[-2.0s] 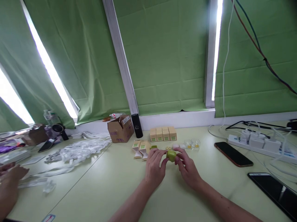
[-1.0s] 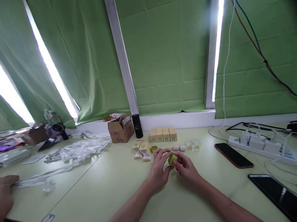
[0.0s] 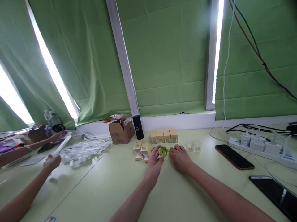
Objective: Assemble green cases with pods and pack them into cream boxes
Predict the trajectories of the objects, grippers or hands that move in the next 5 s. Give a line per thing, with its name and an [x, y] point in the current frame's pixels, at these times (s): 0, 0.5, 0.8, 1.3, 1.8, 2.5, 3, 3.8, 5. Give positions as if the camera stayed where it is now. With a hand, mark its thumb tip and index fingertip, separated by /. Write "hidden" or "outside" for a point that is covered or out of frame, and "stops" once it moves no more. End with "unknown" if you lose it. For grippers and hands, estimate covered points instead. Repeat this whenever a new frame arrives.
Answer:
green square case: [163, 152] [164, 152] [166, 154] [171, 158] [173, 161] [174, 163] [175, 164] [175, 165] [175, 161]
small gold loop: hidden hidden hidden [179, 160] [177, 161] [177, 162] hidden hidden [171, 161]
left hand: [165, 155]/[161, 146] [166, 156]/[161, 149] [169, 158]/[162, 150] [174, 165]/[169, 153] [175, 170]/[172, 156] [177, 171]/[175, 159] [179, 172]/[176, 159] [180, 173]/[177, 160] [171, 161]/[171, 162]
right hand: [174, 156]/[172, 158] [177, 165]/[173, 167] [177, 171]/[170, 171] [183, 158]/[180, 159] [181, 163]/[177, 162] [182, 163]/[177, 161] [182, 163]/[178, 165] [182, 164]/[176, 164] [180, 165]/[177, 156]

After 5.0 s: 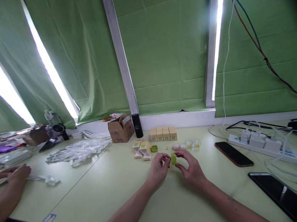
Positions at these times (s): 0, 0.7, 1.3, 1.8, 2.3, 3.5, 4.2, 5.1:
left hand: [169, 158]/[169, 160] [171, 159]/[169, 162] [171, 158]/[168, 161] [169, 157]/[167, 161] [164, 157]/[163, 152] [169, 162]/[171, 153] [169, 161]/[171, 152] [167, 157]/[168, 158]
right hand: [178, 162]/[175, 154] [178, 163]/[175, 155] [178, 163]/[175, 154] [178, 162]/[175, 153] [180, 160]/[177, 150] [179, 162]/[170, 157] [179, 162]/[171, 159] [179, 164]/[174, 152]

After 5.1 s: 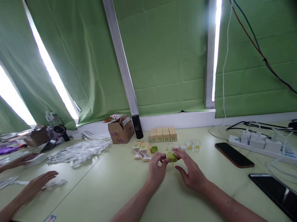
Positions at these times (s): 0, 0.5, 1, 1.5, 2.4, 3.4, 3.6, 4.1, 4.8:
green square case: [172, 157] [172, 160] [174, 161] [173, 161] [164, 152] [163, 152] [164, 152] [167, 155] [169, 158]
small gold loop: [172, 162] [173, 160] [172, 159] [168, 159] hidden hidden hidden hidden [164, 158]
white pod: [183, 147] [183, 147] [183, 147] [183, 147] [182, 148] [177, 151] [176, 154] [177, 157] [174, 158]
left hand: [167, 158]/[168, 159] [165, 157]/[168, 161] [170, 166]/[171, 153] [174, 166]/[173, 156] [163, 154]/[162, 148] [162, 152]/[163, 150] [161, 151]/[165, 154] [165, 154]/[165, 149] [171, 160]/[167, 154]
right hand: [179, 165]/[174, 153] [177, 165]/[174, 154] [176, 162]/[174, 152] [178, 161]/[175, 152] [189, 151]/[183, 146] [180, 152]/[176, 151] [178, 156]/[176, 151] [177, 159]/[176, 151] [174, 159]/[173, 154]

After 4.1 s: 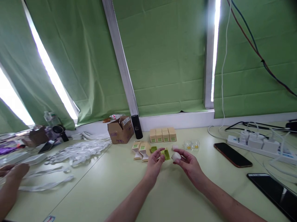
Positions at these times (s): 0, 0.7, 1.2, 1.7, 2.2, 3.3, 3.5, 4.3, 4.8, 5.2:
green square case: [166, 155] [168, 158] [170, 160] [170, 160] [171, 159] [169, 156] [170, 158] [167, 158] [166, 160] [168, 157]
white pod: [176, 157] [174, 158] [174, 160] [174, 160] [175, 159] [172, 159] [173, 161] [170, 160] [170, 161] [172, 159]
left hand: [164, 154]/[165, 149] [171, 160]/[167, 154] [173, 163]/[167, 156] [174, 164]/[167, 161] [173, 164]/[169, 154] [171, 158]/[170, 151] [173, 159]/[173, 154] [172, 159]/[170, 154] [170, 162]/[168, 156] [171, 159]/[170, 152]
right hand: [176, 159]/[175, 151] [174, 159]/[172, 154] [173, 159]/[172, 154] [173, 159]/[171, 155] [174, 157]/[174, 156] [175, 163]/[172, 155] [175, 164]/[170, 158] [176, 164]/[168, 154] [175, 164]/[168, 154] [177, 163]/[170, 153]

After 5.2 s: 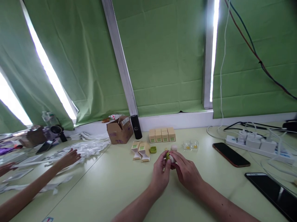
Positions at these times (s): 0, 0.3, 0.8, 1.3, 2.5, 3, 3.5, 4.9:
small gold loop: hidden hidden hidden hidden hidden hidden [168, 162] [164, 153]
white pod: [171, 159] [171, 159] [170, 160] [170, 159] [169, 159] [171, 159] [173, 153] [172, 158]
right hand: [176, 162]/[169, 153] [176, 163]/[169, 153] [177, 164]/[168, 154] [177, 164]/[168, 153] [175, 163]/[168, 156] [175, 163]/[171, 153] [175, 157]/[174, 152] [177, 156]/[175, 161]

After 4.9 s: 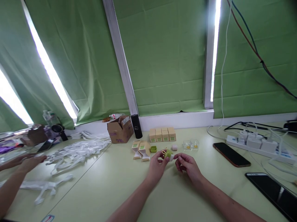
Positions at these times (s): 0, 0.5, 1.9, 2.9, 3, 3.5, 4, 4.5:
green square case: [168, 155] [161, 151] [159, 150] [159, 150] [159, 150] [163, 151] [167, 155] [169, 158]
white pod: [172, 157] [165, 152] [163, 151] [163, 151] [163, 151] [166, 154] [170, 159] hidden
clear plastic cover with yellow label: [187, 146] [187, 146] [176, 161] [173, 159] [173, 158] [172, 160] stops
left hand: [170, 156]/[168, 152] [159, 150]/[164, 156] [159, 150]/[162, 154] [158, 149]/[161, 153] [158, 149]/[161, 153] [162, 150]/[165, 156] [168, 155]/[167, 154] [162, 152]/[162, 149]
right hand: [177, 156]/[175, 160] [189, 153]/[183, 149] [179, 165]/[176, 154] [176, 154]/[172, 159] [177, 153]/[173, 159] [174, 159]/[172, 159] stops

